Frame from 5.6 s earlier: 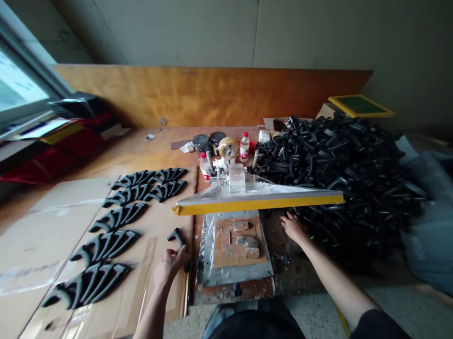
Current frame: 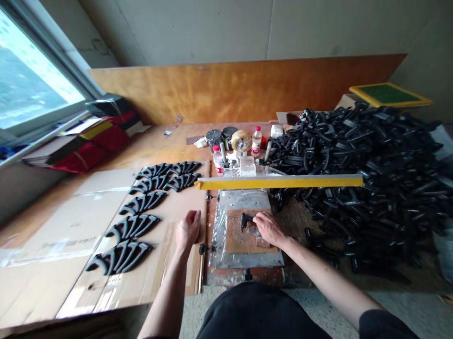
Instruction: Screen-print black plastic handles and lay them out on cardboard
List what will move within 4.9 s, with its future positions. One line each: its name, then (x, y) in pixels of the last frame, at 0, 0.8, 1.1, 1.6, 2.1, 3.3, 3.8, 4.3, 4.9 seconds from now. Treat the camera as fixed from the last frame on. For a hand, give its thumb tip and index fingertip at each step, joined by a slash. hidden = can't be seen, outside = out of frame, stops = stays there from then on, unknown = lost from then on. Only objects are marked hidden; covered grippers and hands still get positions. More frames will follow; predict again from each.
metal screen-printing frame with yellow edge: (269, 179) (260, 226) (256, 226) (256, 226) (257, 226) (265, 179) (265, 179) (259, 222) (254, 226)
small ink-covered squeegee: (247, 166) (247, 166) (247, 198) (255, 227) (247, 193) (245, 166) (245, 166) (245, 166) (247, 212)
curved black plastic handle: (248, 220) hidden hidden hidden hidden hidden hidden (181, 236) (181, 236)
left hand: (201, 209)/(201, 214) (222, 226)/(224, 219) (227, 234)/(224, 224) (227, 234)/(225, 226) (225, 229)/(224, 220) unknown
right hand: (259, 223)/(254, 226) (290, 202)/(286, 200) (250, 204)/(247, 196) (258, 228)/(255, 232) (249, 196)/(245, 181) unknown

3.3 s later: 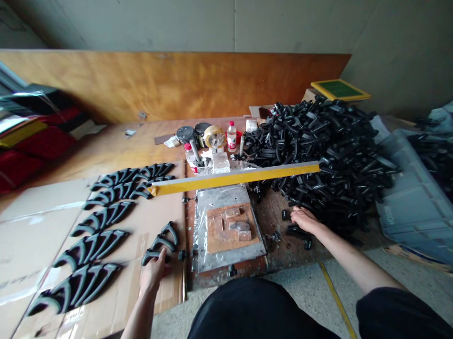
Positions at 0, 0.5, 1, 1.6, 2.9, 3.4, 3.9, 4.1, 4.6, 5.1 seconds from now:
metal screen-printing frame with yellow edge: (232, 175) (232, 175) (236, 218) (234, 221) (236, 176) (236, 176) (236, 176) (236, 176) (240, 174) (238, 220)
small ink-covered squeegee: (221, 162) (221, 162) (221, 162) (227, 209) (224, 160) stops
curved black plastic handle: hidden (229, 222) hidden hidden (230, 219) (157, 263) (153, 256) (152, 257) (149, 259) (145, 262)
curved black plastic handle: hidden hidden hidden hidden hidden hidden hidden (282, 225) (230, 221) hidden

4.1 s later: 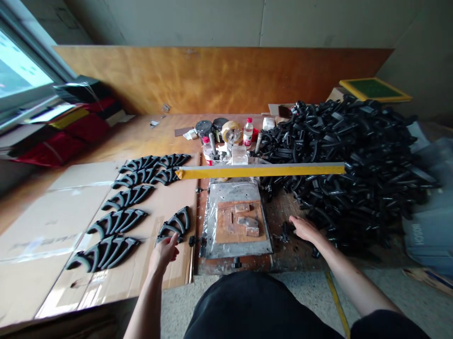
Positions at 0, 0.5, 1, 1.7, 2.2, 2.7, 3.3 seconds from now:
metal screen-printing frame with yellow edge: (255, 169) (258, 169) (249, 215) (247, 215) (248, 217) (263, 168) (274, 170)
small ink-covered squeegee: (239, 155) (239, 155) (239, 155) (243, 221) (238, 201) (237, 156) (237, 156)
curved black plastic handle: (291, 228) (240, 215) hidden hidden hidden (242, 215) (172, 252)
left hand: (179, 232)/(178, 245) (195, 175)/(201, 180) (212, 221)/(215, 214) (217, 227)/(215, 218) (217, 226)/(214, 216) (193, 174)/(207, 171) (179, 244)/(186, 249)
right hand: (298, 227)/(289, 222) (243, 217)/(237, 216) unknown

